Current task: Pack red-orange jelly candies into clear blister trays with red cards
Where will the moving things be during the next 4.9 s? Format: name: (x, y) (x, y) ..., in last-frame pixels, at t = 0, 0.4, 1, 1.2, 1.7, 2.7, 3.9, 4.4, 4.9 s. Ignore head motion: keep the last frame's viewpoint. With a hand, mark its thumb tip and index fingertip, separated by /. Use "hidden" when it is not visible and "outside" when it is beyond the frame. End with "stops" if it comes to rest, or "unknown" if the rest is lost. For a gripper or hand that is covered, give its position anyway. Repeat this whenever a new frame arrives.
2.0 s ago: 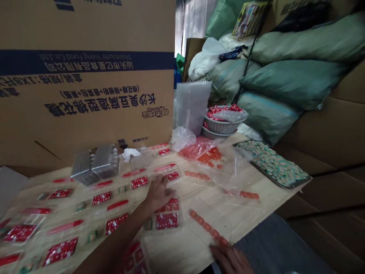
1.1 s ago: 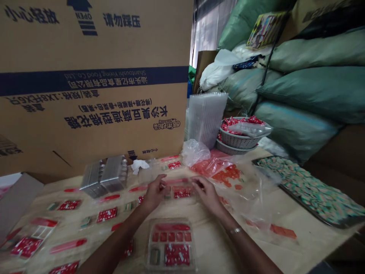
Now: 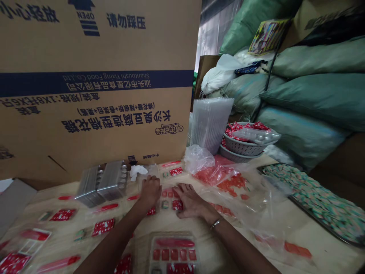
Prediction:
strip of red-orange jelly candies: (170, 194) (203, 225) (224, 260) outside stops
strip of red-orange jelly candies: (221, 209) (221, 209) (221, 209) (214, 213) (221, 218) (176, 185) (194, 200) stops
clear blister tray with red card: (173, 201) (201, 237) outside outside stops
clear blister tray with red card: (173, 169) (173, 169) (174, 168) (175, 168) (180, 185) (179, 190) (194, 206) stops
clear blister tray with red card: (145, 207) (145, 207) (145, 207) (145, 207) (145, 207) (145, 207) (145, 207) (120, 262) (117, 264)
left hand: (160, 186)/(159, 187) (168, 181)/(172, 178) (194, 217)/(197, 213) (182, 192)/(184, 183) (186, 215)/(190, 199) (166, 188)/(167, 185) outside outside outside
right hand: (179, 218)/(172, 190) (211, 257)/(208, 217) (228, 260)/(226, 241) (226, 227)/(219, 228) (229, 237)/(227, 243) (186, 178)/(182, 176) unknown

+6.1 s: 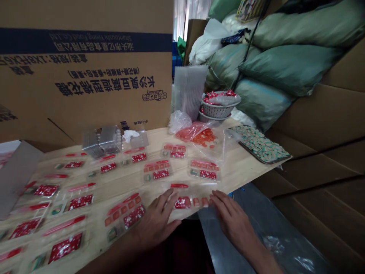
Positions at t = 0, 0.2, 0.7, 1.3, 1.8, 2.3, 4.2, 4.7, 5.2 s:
strip of red-orange jelly candies: (205, 166) (205, 166) (205, 166) (204, 166) (198, 168) (176, 182) hidden hidden hidden
strip of red-orange jelly candies: (198, 202) (182, 210) (174, 189) (170, 194) (170, 194) (170, 194) hidden hidden hidden
clear blister tray with red card: (205, 170) (205, 170) (205, 170) (204, 170) (199, 173) (180, 190) hidden hidden hidden
clear blister tray with red card: (175, 151) (175, 151) (175, 151) (175, 151) (175, 151) (175, 151) (175, 151) (175, 143) (172, 154)
clear blister tray with red card: (157, 170) (157, 170) (157, 170) (157, 170) (157, 170) (157, 170) (169, 156) (173, 137) (170, 149)
clear blister tray with red card: (125, 214) (125, 214) (125, 214) (116, 214) (134, 211) (131, 212) (171, 191) stops
left hand: (176, 218)/(180, 198) (169, 219)/(176, 209) (160, 190)/(161, 185) (145, 205)/(147, 196) (133, 228)/(135, 204) (131, 228)/(132, 213) (162, 157)/(162, 155) (165, 141)/(164, 137) (166, 151)/(161, 145)
right hand: (220, 208)/(207, 196) (208, 216)/(194, 206) (188, 187)/(187, 178) (192, 185)/(191, 177) (202, 183)/(198, 168) (189, 201)/(179, 182) (179, 160)/(177, 157) (181, 143)/(182, 141) (181, 152)/(181, 149)

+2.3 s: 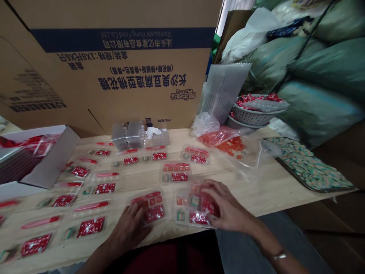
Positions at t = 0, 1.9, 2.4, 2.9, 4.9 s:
clear blister tray with red card: (196, 155) (196, 155) (197, 146) (193, 157) hidden
clear blister tray with red card: (176, 173) (192, 160) (198, 140) (194, 152) (208, 244)
clear blister tray with red card: (148, 209) (192, 198) (192, 198) (192, 198) hidden
left hand: (147, 225)/(149, 210) (183, 159)/(183, 157) (187, 143)/(187, 138) (188, 154)/(183, 146) (192, 240)/(189, 221)
right hand: (211, 214)/(201, 191) (201, 165)/(200, 162) (205, 148)/(206, 146) (204, 157)/(204, 154) (224, 243)/(210, 227)

